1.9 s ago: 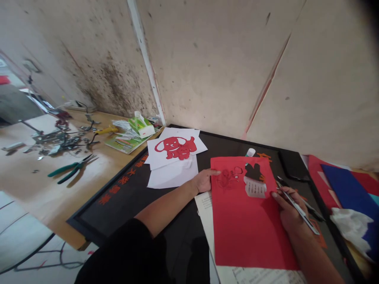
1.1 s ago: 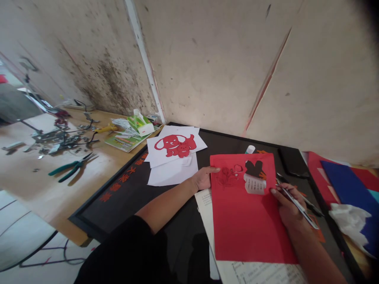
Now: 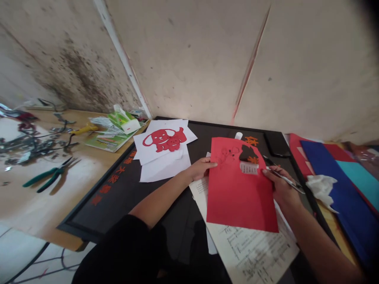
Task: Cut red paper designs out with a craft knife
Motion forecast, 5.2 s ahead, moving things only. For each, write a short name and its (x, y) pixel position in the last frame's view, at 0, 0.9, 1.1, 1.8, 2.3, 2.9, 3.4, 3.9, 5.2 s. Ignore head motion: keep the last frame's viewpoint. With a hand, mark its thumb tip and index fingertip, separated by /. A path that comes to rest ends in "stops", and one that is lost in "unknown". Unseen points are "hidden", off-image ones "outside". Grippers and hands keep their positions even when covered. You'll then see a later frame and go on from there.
red paper sheet with cut designs: (240, 186) (245, 214) (246, 215) (247, 221) (248, 218) (262, 227) (260, 227) (257, 223) (262, 217)
silver craft knife: (287, 181) (307, 270) (308, 257) (324, 238) (305, 214) (312, 207) (282, 198) (267, 205) (300, 225)
stack of printed paper sheets: (246, 238) (282, 223) (283, 220) (283, 216) (280, 205) (211, 179) stops
left hand: (219, 165)/(220, 163) (222, 192)/(223, 180) (223, 196)/(225, 183) (223, 198)/(226, 181) (220, 208)/(224, 189) (238, 248)/(237, 216) (243, 235)/(242, 209) (246, 242)/(244, 213) (245, 242)/(244, 211)
right hand: (264, 170)/(269, 170) (292, 254)/(292, 235) (297, 241)/(293, 225) (307, 220)/(305, 215) (295, 201)/(297, 202) (285, 194)/(272, 189) (257, 188)/(256, 187) (253, 191)/(254, 189) (271, 194)/(269, 192)

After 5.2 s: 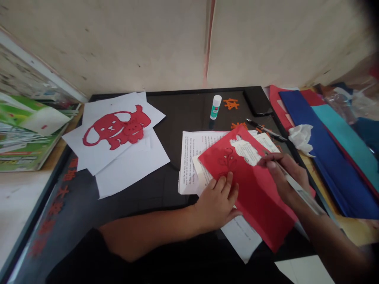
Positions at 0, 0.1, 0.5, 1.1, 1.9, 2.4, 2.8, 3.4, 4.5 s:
red paper sheet with cut designs: (256, 186) (258, 184) (260, 170) (261, 182) (260, 184) (258, 171) (258, 183) (269, 181) (266, 186)
silver craft knife: (298, 189) (304, 199) (275, 199) (276, 176) (269, 174) (283, 211) (262, 171) (287, 168) (277, 169)
left hand: (244, 215)/(238, 185) (246, 219)/(240, 188) (243, 220)/(240, 195) (243, 218)/(242, 192) (242, 218)/(242, 192) (244, 218)/(239, 188) (242, 217)/(240, 189) (231, 166)/(215, 144) (237, 165)/(235, 159)
right hand: (264, 163)/(261, 160) (269, 171)/(259, 167) (251, 181)/(249, 176) (250, 165)/(253, 164) (244, 165)/(249, 160) (258, 186)/(257, 176) (248, 164)/(247, 161) (260, 153)/(267, 153) (254, 157)/(260, 156)

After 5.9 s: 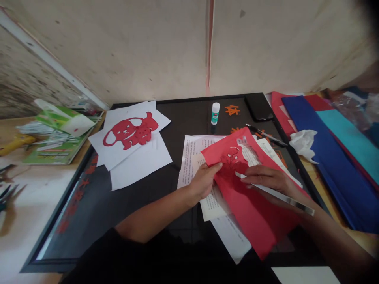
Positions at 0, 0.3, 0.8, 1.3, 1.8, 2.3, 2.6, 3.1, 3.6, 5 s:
silver craft knife: (275, 194) (271, 190) (277, 188) (294, 202) (280, 179) (261, 158) (257, 159) stops
left hand: (227, 162)/(226, 160) (227, 163)/(227, 160) (226, 163)/(226, 160) (209, 179)/(208, 158) (233, 215)/(238, 196) (230, 214)/(234, 198) (229, 214)/(234, 197) (229, 210)/(229, 193) stops
right hand: (254, 188)/(241, 185) (251, 186)/(241, 181) (253, 178)/(246, 174) (269, 182)/(261, 168) (253, 178)/(252, 175) (241, 169)/(240, 168) (239, 170)/(237, 169) stops

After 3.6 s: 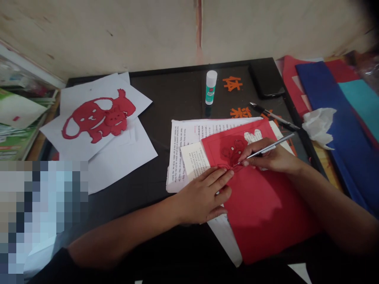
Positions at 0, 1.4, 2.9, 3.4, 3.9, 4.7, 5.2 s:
silver craft knife: (266, 149) (266, 150) (268, 148) (269, 147) (274, 151) (276, 151) (282, 158)
left hand: (228, 211)/(228, 190) (229, 209)/(229, 191) (228, 209)/(228, 190) (227, 209)/(228, 190) (226, 208)/(227, 190) (227, 208)/(227, 188) (232, 203)/(228, 185)
right hand: (242, 164)/(240, 163) (242, 166)/(238, 163) (246, 163)/(242, 161) (247, 162)/(243, 161) (249, 164)/(245, 164) (250, 164)/(247, 162) (253, 165)/(249, 164)

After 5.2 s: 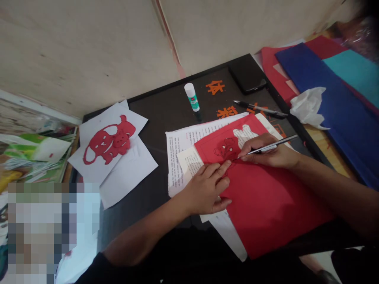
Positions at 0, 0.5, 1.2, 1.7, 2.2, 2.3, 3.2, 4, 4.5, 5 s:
silver craft knife: (266, 148) (267, 147) (280, 135) (268, 146) (270, 145) (269, 144) (269, 147) (275, 156) (278, 166) (279, 166)
left hand: (230, 200)/(224, 183) (230, 200)/(224, 183) (231, 171)/(233, 160) (233, 196)/(231, 179) (233, 187)/(231, 173) (232, 186)/(231, 173) stops
right hand: (241, 160)/(239, 159) (243, 159)/(241, 159) (253, 134)/(249, 131) (244, 156)/(239, 157) (244, 156)/(241, 156) (244, 154)/(240, 156) (247, 158)/(241, 158) (247, 160)/(241, 158) (252, 165)/(242, 164) (253, 165)/(244, 163)

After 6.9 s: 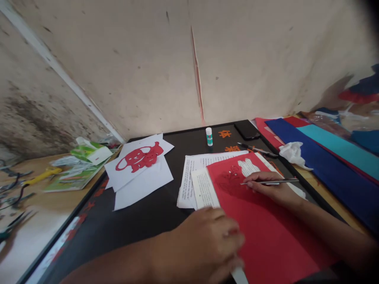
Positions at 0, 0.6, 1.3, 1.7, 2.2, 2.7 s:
silver craft knife: (271, 182) (264, 190) (264, 192) (264, 191) stops
left hand: (230, 258)/(228, 247) (234, 213)/(232, 201) stops
right hand: (247, 183)/(244, 184) (246, 195)/(241, 194) (245, 196)/(240, 197) (243, 192)/(241, 195) stops

